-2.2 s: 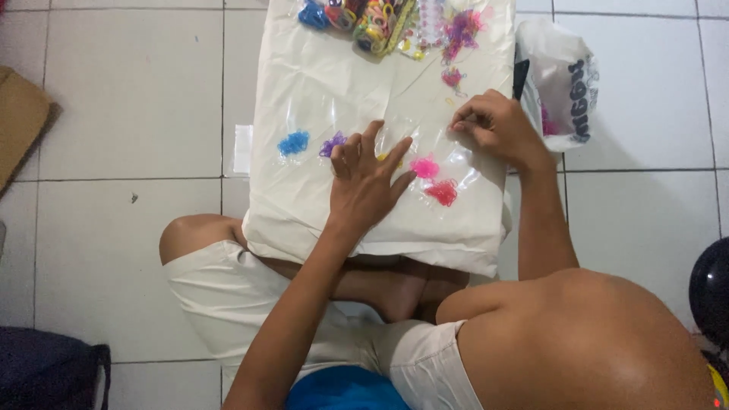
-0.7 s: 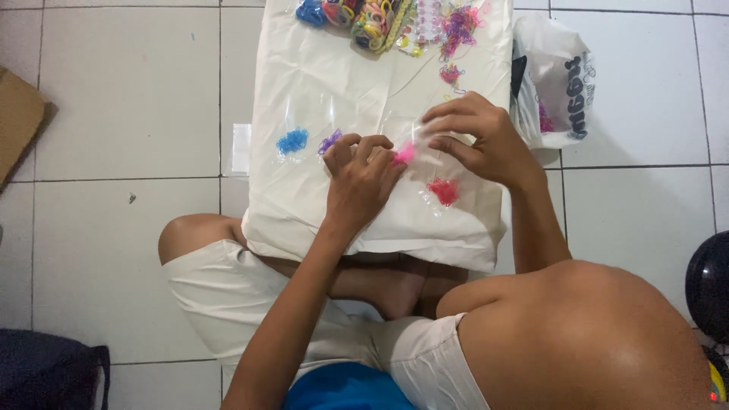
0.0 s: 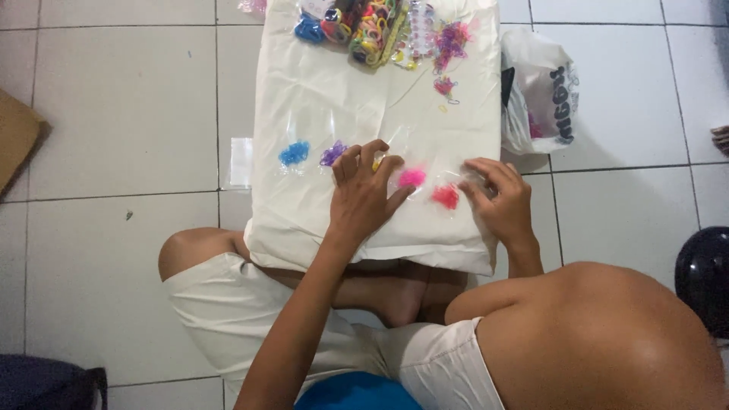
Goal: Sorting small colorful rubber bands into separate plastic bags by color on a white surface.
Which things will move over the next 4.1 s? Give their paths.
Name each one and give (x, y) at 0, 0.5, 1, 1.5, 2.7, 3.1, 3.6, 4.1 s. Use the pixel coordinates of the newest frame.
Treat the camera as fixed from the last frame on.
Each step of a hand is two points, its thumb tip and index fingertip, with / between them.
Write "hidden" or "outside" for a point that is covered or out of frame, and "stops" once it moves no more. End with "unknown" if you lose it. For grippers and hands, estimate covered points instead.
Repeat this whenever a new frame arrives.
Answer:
small yellow rubber band: (442, 110) (442, 108) (441, 105) (445, 106) (460, 103) (434, 143) hidden hidden
left hand: (409, 184)/(399, 166) (408, 183)/(394, 146) (407, 180)/(393, 146) (377, 161)/(359, 145) (383, 162)/(372, 148) (394, 163)/(383, 151) (391, 164)/(380, 152) (394, 167)/(385, 157)
right hand: (458, 183)/(466, 162) (447, 98)/(450, 91) (447, 103)/(448, 99) (450, 109)/(446, 102) (463, 108)/(460, 104) (433, 144)/(432, 143) (447, 145)/(429, 143) (438, 177)/(410, 166)

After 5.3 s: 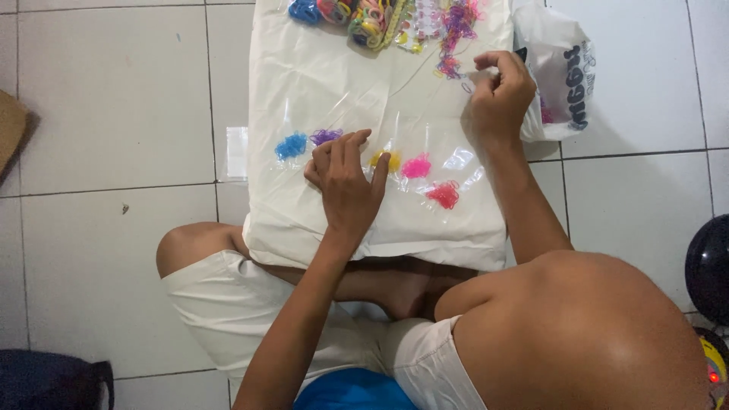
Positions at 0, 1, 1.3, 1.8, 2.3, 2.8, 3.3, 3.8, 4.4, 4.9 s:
clear bag of blue rubber bands: (292, 146) (292, 146) (292, 146) (292, 146) (292, 146) (292, 146) (292, 146) (292, 146) (261, 137) (408, 159)
clear bag of yellow rubber bands: (387, 162) (395, 169) (395, 169) (395, 169) (379, 159) stops
left hand: (384, 157)/(368, 134) outside (359, 324)/(362, 298) (389, 154)/(367, 130) (377, 153)/(368, 141) (376, 154)/(362, 132) (374, 153)/(360, 131) (353, 145)/(326, 127) (274, 142)/(252, 126) (408, 164)/(396, 143)
right hand: (492, 86)/(476, 65) (468, 90)/(469, 92) (474, 82)/(470, 84) (473, 97)/(462, 88) (458, 92)/(456, 92) (463, 99)/(461, 84) (458, 103)/(458, 94) (452, 90)/(455, 93) (454, 89)/(455, 88) (451, 81)/(451, 81)

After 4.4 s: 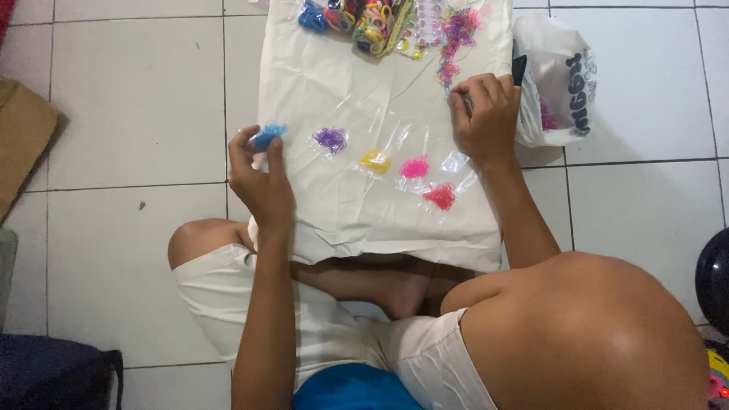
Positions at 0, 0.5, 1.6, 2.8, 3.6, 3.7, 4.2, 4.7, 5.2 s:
clear bag of blue rubber bands: (268, 137) (404, 158) (403, 168) (364, 155) (296, 152) stops
clear bag of red rubber bands: (440, 196) (440, 196) (440, 196) (440, 196) (440, 196) (440, 196) (438, 193) (440, 193) (450, 177)
small red rubber band: hidden hidden (457, 107) (457, 105) (461, 113) (466, 121) (468, 153) hidden hidden
left hand: (282, 145)/(261, 130) (407, 166)/(395, 146) (408, 177)/(402, 153) (376, 160)/(362, 146) (387, 175)/(362, 153) (436, 208)/(416, 166) (447, 207)/(432, 165) (444, 207)/(432, 169) (448, 203)/(433, 160)
right hand: (453, 96)/(454, 95) (449, 88)/(449, 89) (455, 171)/(433, 156) (464, 98)/(462, 95) (459, 105)/(463, 113) (463, 119)/(468, 124) (471, 149)/(468, 152) (467, 155)/(462, 165) (462, 144)/(464, 149)

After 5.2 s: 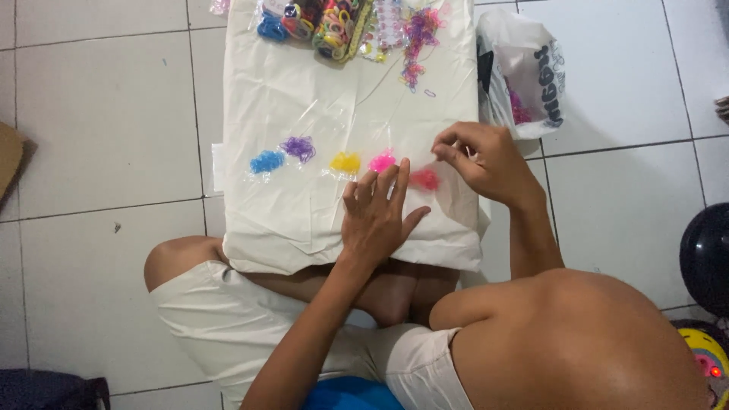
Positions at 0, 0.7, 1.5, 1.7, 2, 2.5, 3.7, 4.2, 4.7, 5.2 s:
clear bag of blue rubber bands: (267, 162) (267, 162) (267, 162) (253, 165) (227, 181) (391, 163) (401, 177) (378, 181) (255, 194) (259, 189)
small blue rubber band: hidden (411, 86) (435, 95) (456, 80) (438, 97) (412, 122) hidden hidden hidden hidden
small purple rubber band: (429, 93) (429, 93) (429, 93) (429, 93) (429, 93) hidden hidden hidden hidden (414, 96)
left hand: (427, 204)/(408, 162) (424, 205)/(422, 175) (270, 157)/(232, 147) (258, 162)/(237, 152) (246, 170)/(230, 167) (406, 166)/(383, 132) (416, 187)/(403, 143) (404, 172)/(385, 138) (278, 165)/(257, 150) (289, 157)/(253, 130)
right hand: (434, 144)/(436, 149) (413, 85)/(419, 83) (443, 89)/(446, 89) (466, 74)/(472, 71) (403, 64)/(417, 61) (427, 120)/(431, 118) (461, 150)/(425, 151) (451, 106)/(419, 102) (436, 97)/(435, 95) (422, 94)/(421, 90)

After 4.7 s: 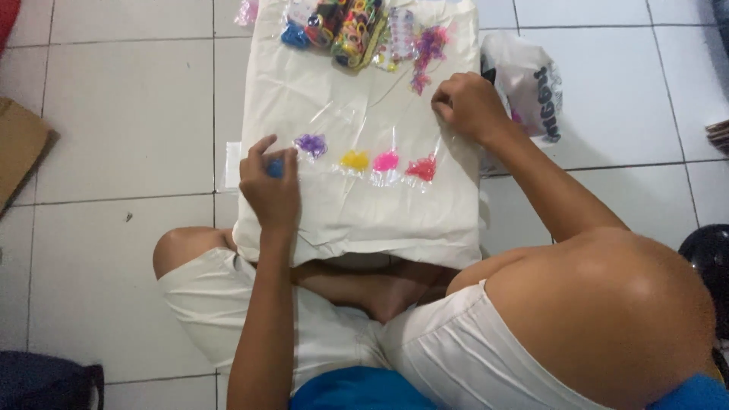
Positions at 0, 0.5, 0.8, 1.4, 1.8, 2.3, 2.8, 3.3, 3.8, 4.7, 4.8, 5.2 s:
clear bag of purple rubber bands: (311, 143) (311, 143) (307, 124) (328, 100) (381, 136) (390, 158) (378, 154) (347, 142) (295, 139) (303, 135) stops
small purple rubber band: hidden (421, 98) (415, 99) (426, 83) (418, 58) (396, 120) hidden hidden hidden hidden hidden hidden
left hand: (292, 152)/(274, 137) (302, 147)/(273, 118) (318, 129)/(300, 115) (325, 92)/(316, 89) (372, 134)/(365, 121) (391, 153)/(384, 135) (398, 158)/(381, 132) (362, 147)/(348, 130) (307, 129)/(302, 133) (318, 134)/(299, 127) (318, 134)/(297, 124) (310, 127)/(278, 107)
right hand: (440, 104)/(438, 102) (427, 98)/(427, 95) (422, 103)/(419, 97) (434, 90)/(429, 84) (424, 68)/(424, 58) (407, 119)/(402, 117) (401, 120)/(399, 120) (431, 98)/(423, 73) (431, 85)/(427, 78) (429, 87)/(430, 84) stops

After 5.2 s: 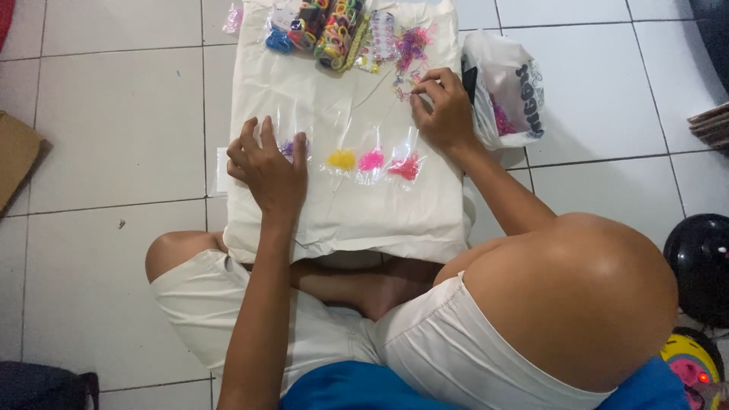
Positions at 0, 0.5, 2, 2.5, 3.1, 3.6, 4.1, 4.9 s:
clear bag of purple rubber bands: (292, 147) (291, 147) (342, 166) (344, 168) (345, 169) (342, 157) (338, 159) (338, 161)
small purple rubber band: (412, 95) (412, 95) (358, 140) (362, 139) (347, 153) hidden hidden hidden
left hand: (301, 138)/(268, 119) (303, 143)/(286, 133) (363, 167)/(348, 148) (364, 169)/(350, 150) (369, 175)/(351, 153) (357, 171)/(341, 147) (357, 169)/(333, 143) (357, 170)/(334, 143)
right hand: (416, 98)/(416, 96) (415, 99)/(416, 96) (373, 135)/(369, 132) (375, 131)/(368, 125) (362, 143)/(355, 143) (434, 87)/(425, 81) (404, 95)/(402, 87) (410, 100)/(408, 96)

